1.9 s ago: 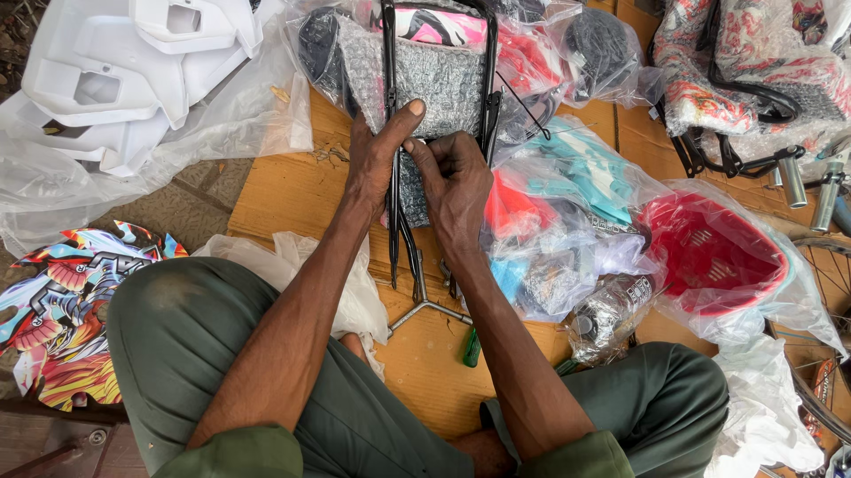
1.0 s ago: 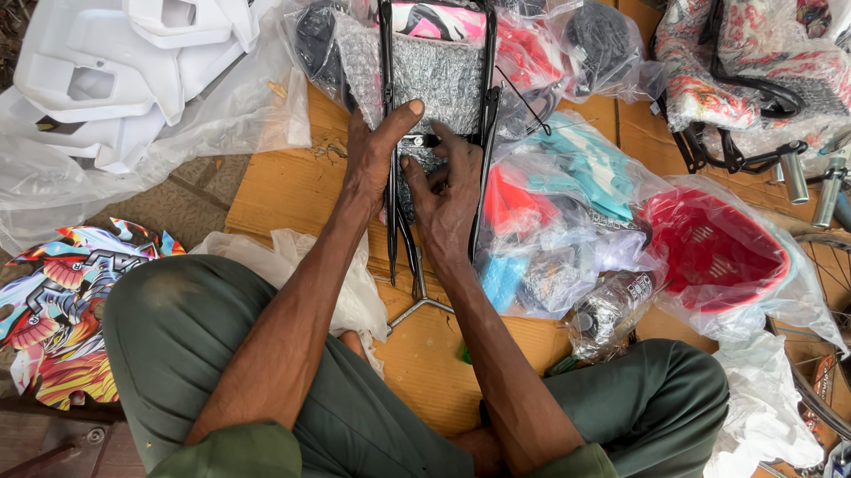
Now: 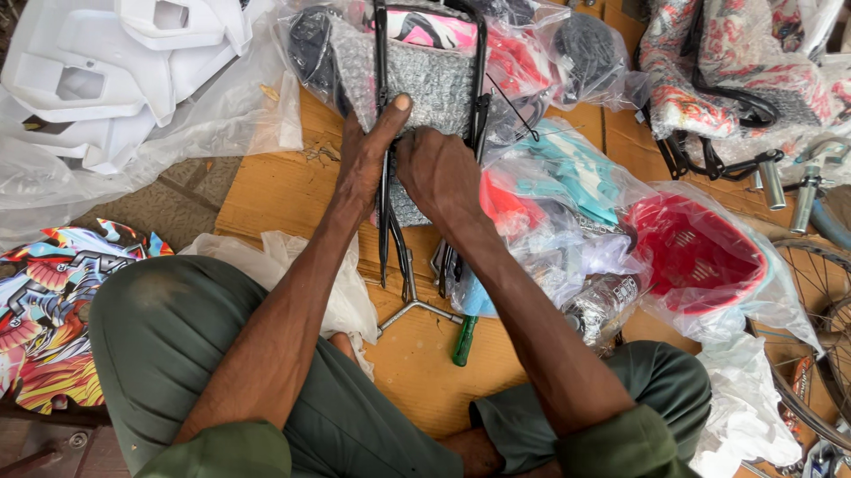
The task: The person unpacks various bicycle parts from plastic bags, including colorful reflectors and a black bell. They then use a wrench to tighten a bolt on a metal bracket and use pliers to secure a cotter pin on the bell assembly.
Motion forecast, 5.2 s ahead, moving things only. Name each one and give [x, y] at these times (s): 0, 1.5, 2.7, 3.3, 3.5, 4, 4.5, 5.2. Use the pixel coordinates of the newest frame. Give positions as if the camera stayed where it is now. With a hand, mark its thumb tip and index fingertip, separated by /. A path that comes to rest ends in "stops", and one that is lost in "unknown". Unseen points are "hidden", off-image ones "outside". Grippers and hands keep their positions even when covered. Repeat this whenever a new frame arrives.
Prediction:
black carrier rack with bubble-wrapped seat: [425, 104] [433, 117] [427, 113] [423, 112] [418, 110] [407, 74] [401, 60] [413, 42]
Y-shaped metal socket wrench: [414, 301] [414, 301] [414, 301] [414, 301] [414, 301] [414, 301] [410, 286] [465, 210]
left hand: [400, 111]/[373, 107] [411, 122]/[380, 87] [409, 110]/[371, 107] [398, 119]/[346, 112] [397, 116]/[344, 111] [386, 94]/[320, 66] [375, 108]/[314, 69] [387, 98]/[316, 19]
right hand: [407, 134]/[419, 155] [452, 136]/[467, 146] [456, 142]/[461, 144] [463, 162]/[450, 135] [457, 163]/[445, 137] [445, 199]/[443, 176] [423, 300]/[397, 283] [458, 227]/[451, 201]

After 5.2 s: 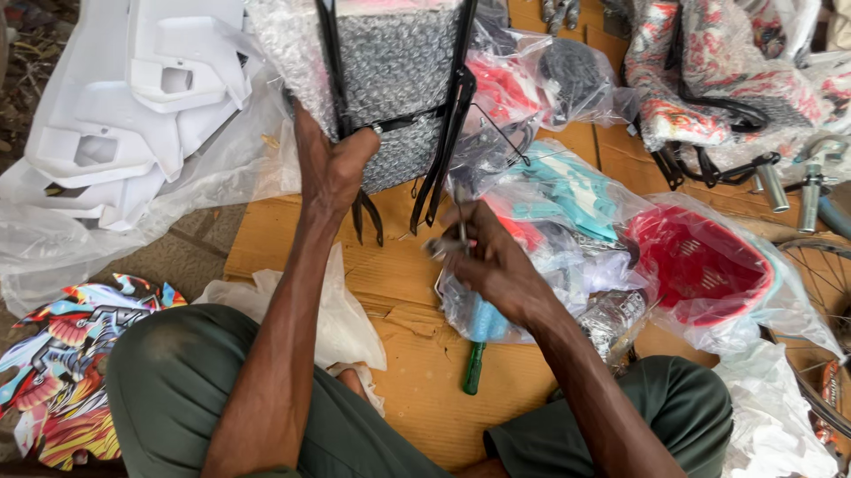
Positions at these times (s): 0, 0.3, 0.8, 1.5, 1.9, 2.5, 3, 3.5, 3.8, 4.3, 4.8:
black carrier rack with bubble-wrapped seat: [392, 86] [412, 83] [418, 79] [407, 86] [416, 102] [415, 81] [409, 78] [409, 76] [408, 79] [408, 75] [412, 68]
Y-shaped metal socket wrench: [455, 239] [477, 193] [423, 191] [423, 189] [428, 184] [424, 180] [418, 187] [412, 193] stops
left hand: [371, 139]/[301, 73] [392, 152]/[310, 84] [411, 150]/[320, 79] [398, 147]/[313, 78] [410, 152]/[325, 78] [396, 141]/[312, 62] [387, 147]/[306, 62] [383, 144]/[302, 66] stops
right hand: [449, 256]/[441, 230] [450, 179]/[448, 155] [432, 206]/[423, 142] [460, 220]/[482, 194] [433, 187]/[443, 168] [422, 197]/[440, 188] [413, 211]/[444, 188] [411, 218]/[446, 208] [412, 190]/[413, 198] [410, 219]/[452, 188] [434, 171]/[400, 182]

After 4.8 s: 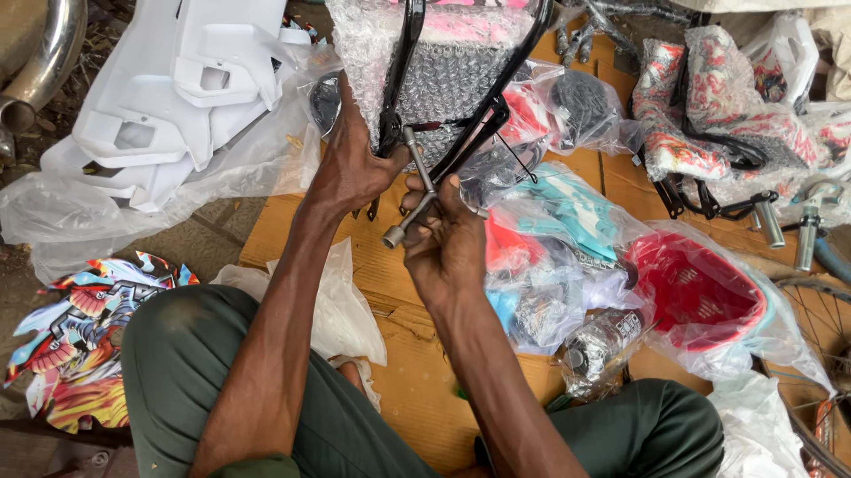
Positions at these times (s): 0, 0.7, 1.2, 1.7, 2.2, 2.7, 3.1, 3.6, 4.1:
black carrier rack with bubble-wrapped seat: [439, 82] [429, 83] [429, 83] [418, 87] [416, 102] [414, 99] [419, 92] [433, 96] [434, 94]
Y-shaped metal socket wrench: [431, 194] [468, 172] [463, 184] [466, 183] [462, 175] [456, 181] [477, 182] [451, 189] [472, 187]
left hand: [408, 153]/[337, 73] [397, 143]/[339, 92] [397, 144]/[345, 91] [387, 148]/[353, 85] [392, 145]/[332, 104] [388, 147]/[327, 105] [398, 151]/[335, 112] [396, 151]/[356, 128] [397, 150]/[350, 122]
right hand: [452, 177]/[419, 185] [470, 179]/[473, 166] [474, 177]/[467, 188] [468, 203]/[483, 168] [480, 177]/[469, 174] [452, 190]/[465, 168] [491, 169]/[474, 180] [457, 163]/[437, 162] [463, 177]/[468, 173]

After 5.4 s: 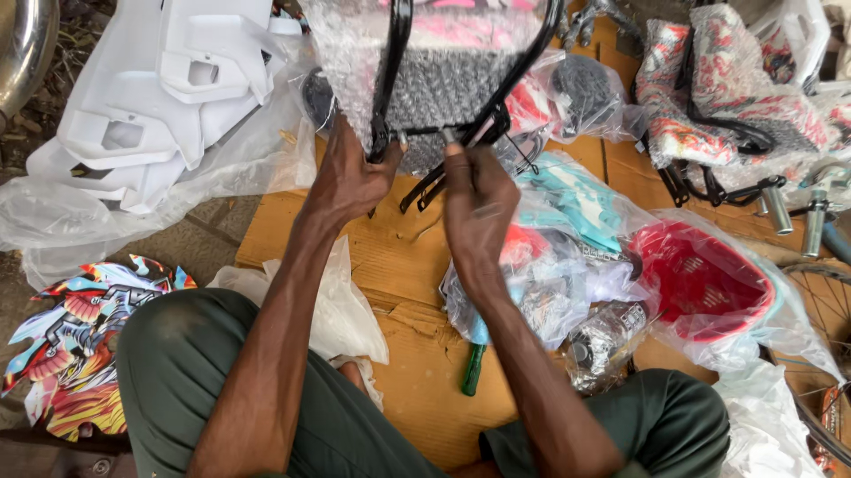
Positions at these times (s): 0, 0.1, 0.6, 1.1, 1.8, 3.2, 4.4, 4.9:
black carrier rack with bubble-wrapped seat: [432, 86] [431, 95] [417, 104] [419, 122] [432, 93] [423, 94] [398, 74] [367, 58]
Y-shaped metal socket wrench: [459, 166] [458, 186] [471, 181] [461, 166] [445, 198] [461, 185] [444, 239] [413, 250]
left hand: [401, 150]/[340, 112] [395, 154]/[353, 111] [391, 147]/[334, 113] [395, 152]/[344, 109] [411, 151]/[334, 83] [393, 149]/[343, 101] [394, 136]/[335, 87] [375, 120]/[321, 69]
right hand: [463, 151]/[457, 172] [466, 156]/[452, 170] [450, 158]/[457, 174] [459, 145]/[449, 177] [421, 178]/[433, 192] [445, 165]/[460, 175] [431, 226]/[433, 223] [485, 187]/[451, 193]

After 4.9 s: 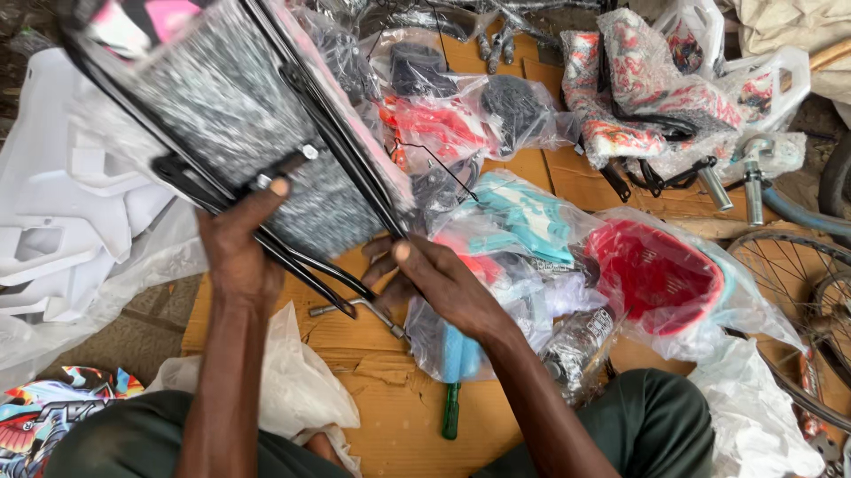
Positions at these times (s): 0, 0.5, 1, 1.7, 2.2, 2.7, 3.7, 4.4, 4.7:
black carrier rack with bubble-wrapped seat: [253, 139] [559, 64] [695, 71] [643, 78] stops
black training wheel in clear bag: [515, 112] [515, 112] [515, 112] [501, 107] [309, 182] [262, 212] [218, 250] stops
clear plastic bag of red plates: [435, 129] [435, 129] [435, 129] [435, 129] [435, 129] [432, 124] [326, 230] [343, 221] [358, 272]
red plate with white bat logo: hidden hidden hidden hidden hidden hidden [316, 217] [321, 212] [335, 298]
left hand: [283, 192]/[219, 147] [349, 190]/[331, 158] [338, 182]/[337, 172] [322, 180]/[328, 184] [216, 182]/[247, 171] [267, 180]/[231, 173] [300, 232]/[300, 224] [308, 217]/[228, 181] [340, 218]/[307, 192]
right hand: [406, 242]/[380, 249] [599, 127]/[610, 125] [684, 97]/[704, 82] [494, 136]/[504, 145] [431, 192]/[419, 163] [462, 129]/[471, 142] [393, 227]/[404, 199] [405, 213]/[401, 206] [369, 223]/[364, 209]

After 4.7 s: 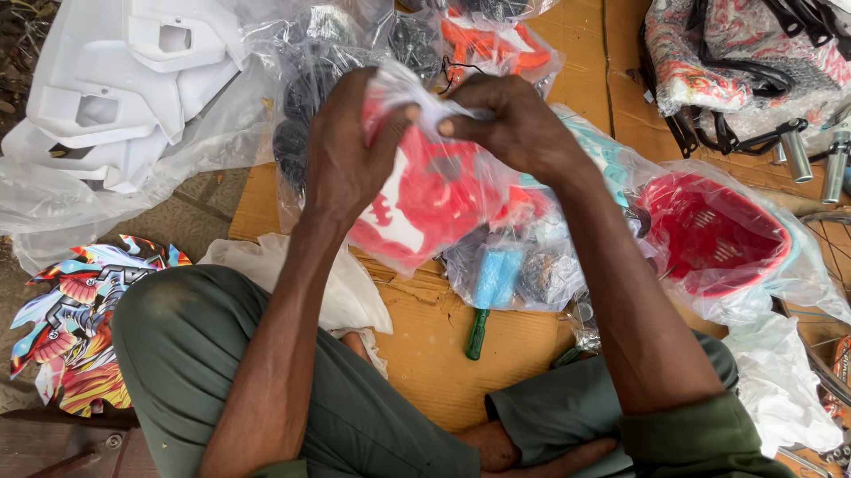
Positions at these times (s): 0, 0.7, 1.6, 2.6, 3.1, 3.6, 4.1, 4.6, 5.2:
clear plastic bag of red plates: [425, 179] [392, 161] [430, 164] [392, 175] [363, 157] [359, 161] [364, 142] [422, 119] [321, 123]
red plate with white bat logo: [399, 202] [404, 161] [441, 156] [405, 173] [364, 171] [367, 179] [385, 183] [403, 124] [521, 110]
left hand: [422, 112]/[388, 79] [386, 101]/[387, 95] [418, 113]/[407, 106] [379, 107]/[373, 89] [331, 85]/[310, 79] [334, 90]/[344, 81] [290, 58]/[328, 61] [338, 74]/[346, 81] [182, 67]/[187, 85]
right hand: [445, 128]/[441, 112] [384, 66]/[379, 55] [452, 30]/[451, 29] [411, 102]/[432, 116] [387, 209]/[400, 225] [472, 78]/[476, 62] [446, 116]/[435, 95] [482, 98]/[488, 91] [613, 108]/[607, 114]

